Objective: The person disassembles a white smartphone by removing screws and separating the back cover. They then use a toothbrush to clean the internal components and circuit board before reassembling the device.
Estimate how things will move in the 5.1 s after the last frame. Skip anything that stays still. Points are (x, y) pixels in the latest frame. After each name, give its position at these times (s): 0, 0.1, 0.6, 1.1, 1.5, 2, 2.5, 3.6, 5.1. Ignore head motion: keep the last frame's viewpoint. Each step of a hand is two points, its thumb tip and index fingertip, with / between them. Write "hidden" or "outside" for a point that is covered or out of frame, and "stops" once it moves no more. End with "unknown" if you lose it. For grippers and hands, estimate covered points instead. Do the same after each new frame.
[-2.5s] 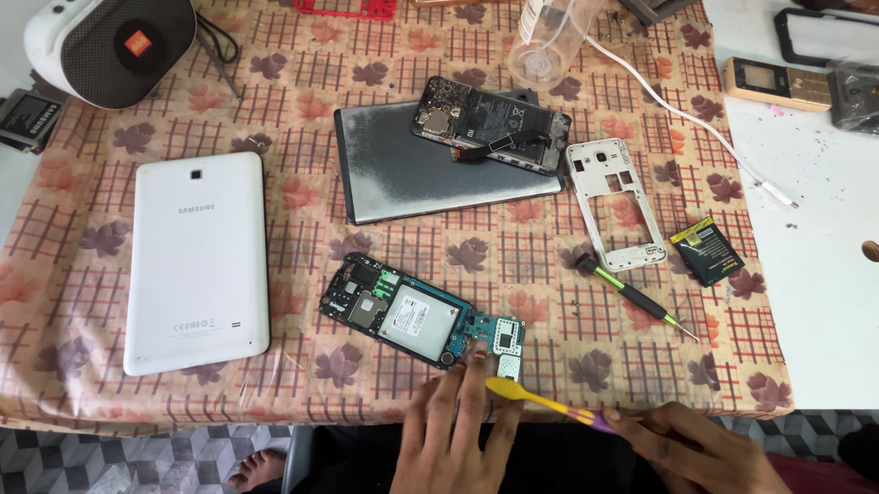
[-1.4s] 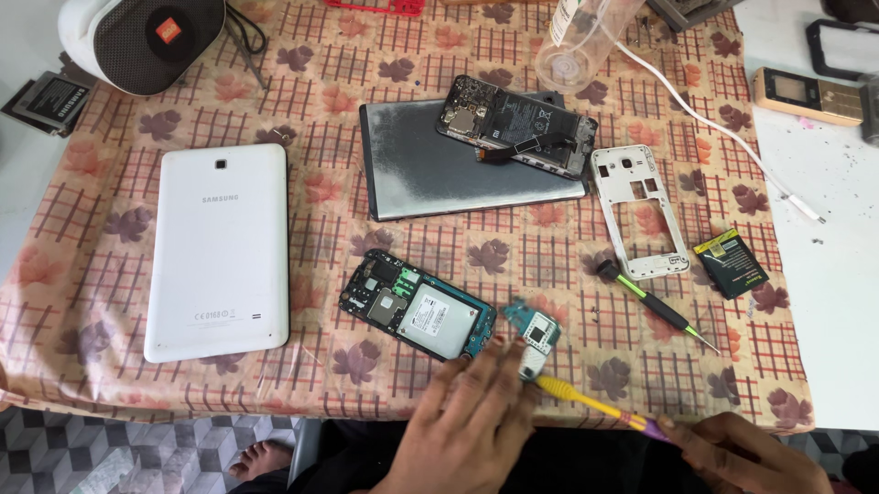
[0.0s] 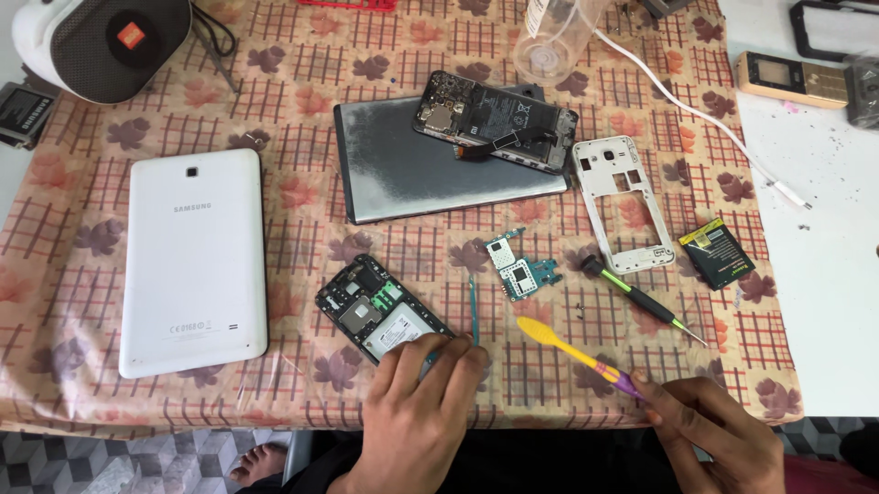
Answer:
yellow and purple toothbrush: (622, 381) (627, 385) (608, 428) (640, 381) (614, 422) (627, 393) (619, 361) (661, 391) (589, 401)
L-shaped teal circuit board: (475, 336) (509, 351) (521, 363) (519, 370) (540, 370) (518, 379) (523, 380) (527, 372) (527, 327)
left hand: (467, 376)/(472, 353) (489, 398)/(497, 376) (500, 429)/(500, 400) (503, 423)/(499, 392) (505, 418)/(501, 390) (482, 411)/(491, 386) (480, 415)/(496, 384) (504, 379)/(506, 355) (501, 409)/(482, 378)
right hand: (652, 408)/(645, 378) (657, 416)/(650, 381) (658, 436)/(640, 417) (670, 423)/(657, 393) (658, 440)/(647, 417) (680, 424)/(649, 394) (680, 405)/(643, 375) (695, 418)/(674, 379) (629, 424)/(616, 399)

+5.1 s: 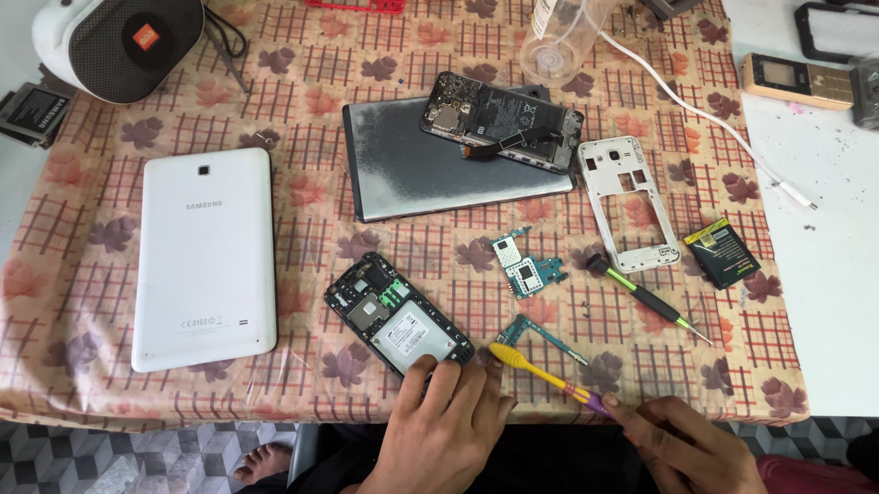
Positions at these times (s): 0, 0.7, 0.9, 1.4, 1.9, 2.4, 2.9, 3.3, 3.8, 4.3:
yellow and purple toothbrush: (593, 401) (601, 402) (593, 403) (596, 376) (663, 409) (704, 336) (753, 249) (754, 247) (762, 244) (762, 244)
L-shaped teal circuit board: (533, 327) (533, 327) (533, 327) (529, 331) (530, 329) (524, 332) (516, 330) (553, 364) stops
opened black smartphone body with white label: (398, 320) (398, 320) (394, 321) (396, 320) (396, 320) (396, 320) (396, 320) (409, 325) (445, 338) (477, 337)
left hand: (505, 408)/(486, 377) (497, 398)/(480, 373) (488, 394)/(473, 380) (490, 395)/(479, 386) (494, 382)/(498, 354) (495, 387)/(501, 362) (500, 390)/(497, 363) (373, 326)/(348, 288) (424, 334)/(400, 286) (455, 331)/(435, 271)
right hand: (633, 425)/(620, 400) (644, 434)/(622, 404) (638, 439)/(617, 409) (647, 424)/(621, 385) (699, 450)/(685, 414) (771, 413)/(771, 375) (777, 294)/(777, 253) (764, 307)/(789, 269) (548, 317)/(521, 263) (534, 299)/(535, 248)

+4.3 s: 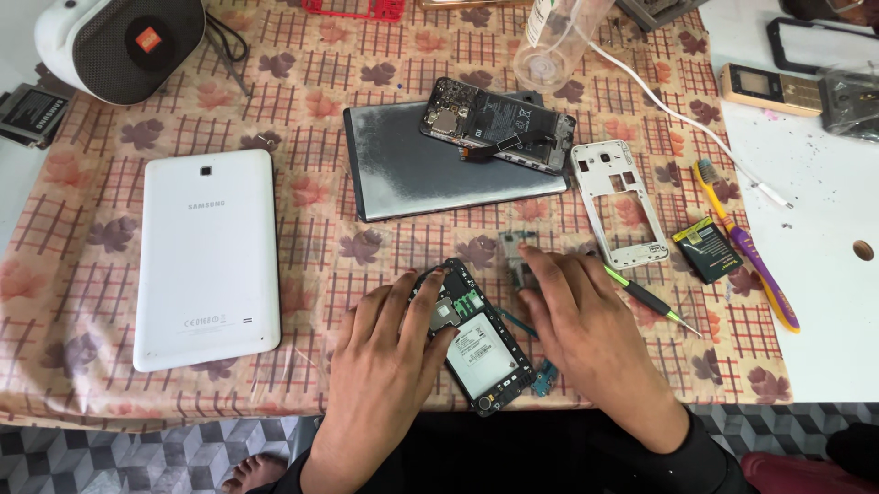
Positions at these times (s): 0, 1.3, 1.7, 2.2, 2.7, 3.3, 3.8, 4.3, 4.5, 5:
teal main circuit board with metal shields: (521, 259) (534, 255) (516, 278) (486, 295) (493, 291) (479, 306) (463, 300) stops
left hand: (452, 331)/(431, 272) outside/(645, 481) (567, 474)/(591, 453) (478, 355)/(457, 290) (493, 343)/(480, 328) (500, 365)/(493, 339) (410, 316)/(416, 268) (467, 351)/(422, 256) (463, 344)/(428, 261) (459, 340)/(433, 262)
right hand: (528, 300)/(529, 249) (559, 283)/(562, 219) (553, 289)/(537, 264) (539, 310)/(522, 299) (521, 347)/(524, 285) (506, 321)/(495, 291) (503, 348)/(494, 330) (504, 349)/(489, 330) (501, 342)/(485, 327) (496, 339)/(480, 321)

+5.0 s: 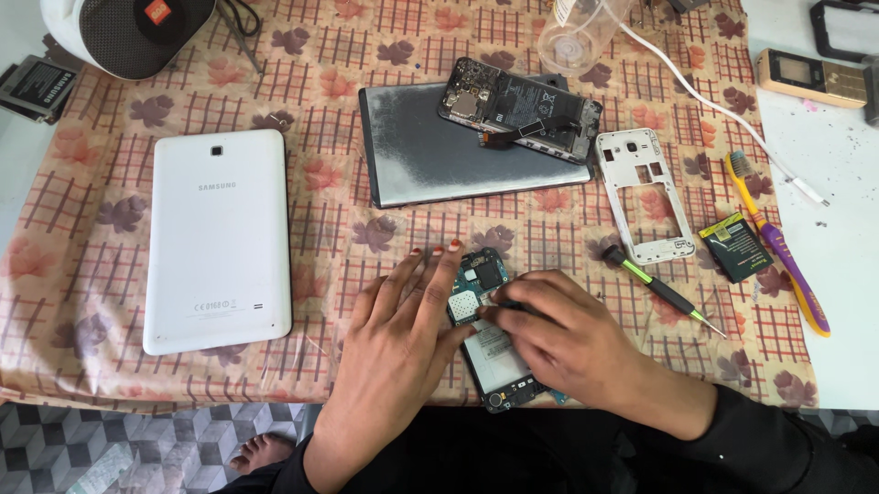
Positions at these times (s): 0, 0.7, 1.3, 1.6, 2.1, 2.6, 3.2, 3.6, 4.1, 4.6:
L-shaped teal circuit board: (558, 395) (580, 368) (533, 374) stops
left hand: (470, 331)/(446, 250) (475, 339)/(472, 293) (462, 332)/(467, 296) (464, 333)/(470, 297) (462, 335)/(471, 297) (461, 335)/(469, 298) (465, 338)/(469, 298) (462, 338)/(470, 297) (460, 338)/(470, 298) (448, 332)/(466, 288)
right hand: (508, 330)/(492, 312) (578, 419)/(583, 388) (538, 414)/(532, 401) (538, 392)/(539, 385) (552, 412)/(541, 391) (551, 408)/(540, 390) (543, 402)/(540, 387) (564, 431)/(543, 383) (546, 415)/(534, 390) (534, 415)/(520, 383)

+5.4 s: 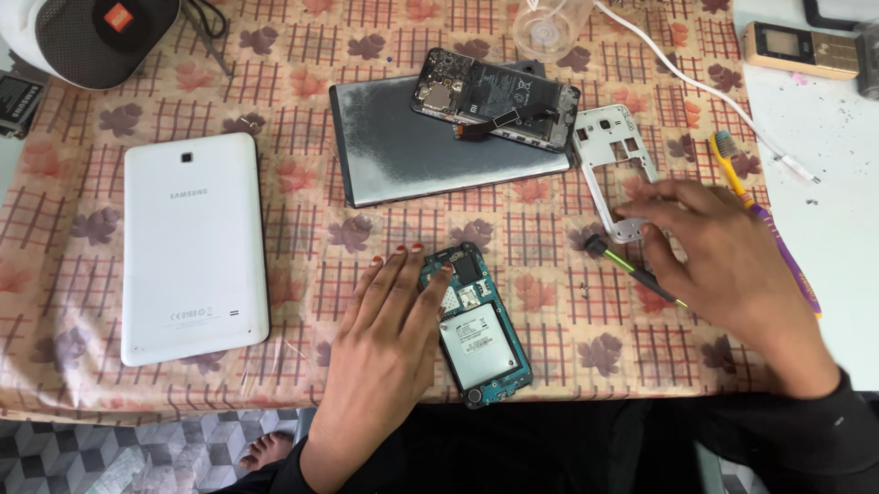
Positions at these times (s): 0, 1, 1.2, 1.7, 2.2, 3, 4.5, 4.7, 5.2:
opened black smartphone body with white label: (474, 325) (475, 329) (473, 331) (474, 332) (478, 334) (569, 381) (477, 323) (480, 335) (481, 320)
white plastic phone midframe: (622, 173) (573, 354) (541, 345) (539, 343) (477, 334) (569, 385) (479, 323) (482, 335) (482, 321)
left hand: (429, 318)/(440, 265) (423, 315)/(422, 255) (419, 323)/(420, 253) (405, 324)/(411, 253) (411, 314)/(425, 253) (482, 375)/(484, 358) (412, 350)/(458, 302) (472, 388)/(479, 314) (521, 395)/(539, 346)
right hand: (643, 234)/(632, 211) (544, 413)/(635, 409) (508, 431)/(561, 396) (473, 420)/(530, 369) (451, 407)/(496, 330) (642, 394)/(630, 380) (546, 362)/(538, 330) (534, 421)/(545, 331) (653, 292)/(646, 234)

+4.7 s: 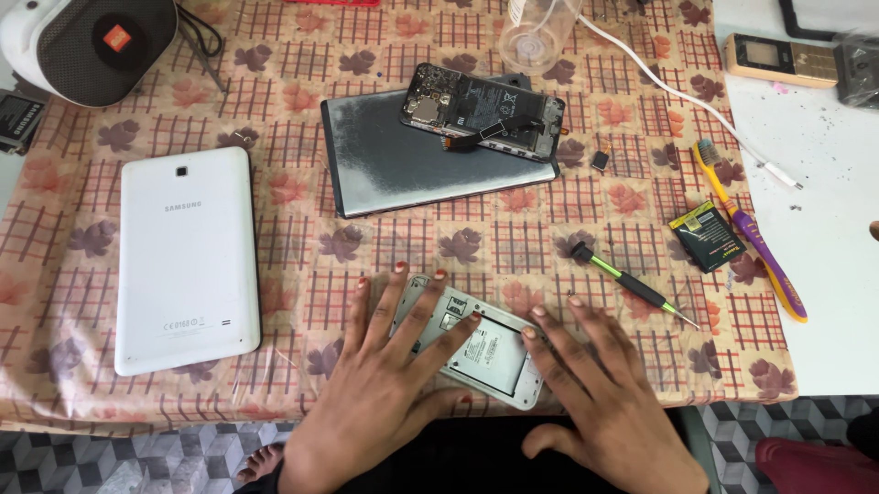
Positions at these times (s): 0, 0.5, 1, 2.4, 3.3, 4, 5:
green and black screwdriver: (632, 283) (636, 276) (663, 238) (655, 262) (625, 271) (622, 264) (604, 324)
left hand: (467, 396)/(473, 322) (516, 403)/(533, 354) (497, 394)/(533, 349) (492, 389)/(520, 344) (505, 390)/(520, 345) (536, 410)/(518, 328) (528, 373)/(515, 371)
right hand: (529, 430)/(539, 339) (646, 299)/(637, 241) (637, 271)/(726, 197) (625, 295)/(708, 241) (607, 302)/(695, 214) (605, 290)/(690, 209) (586, 360)/(655, 284)

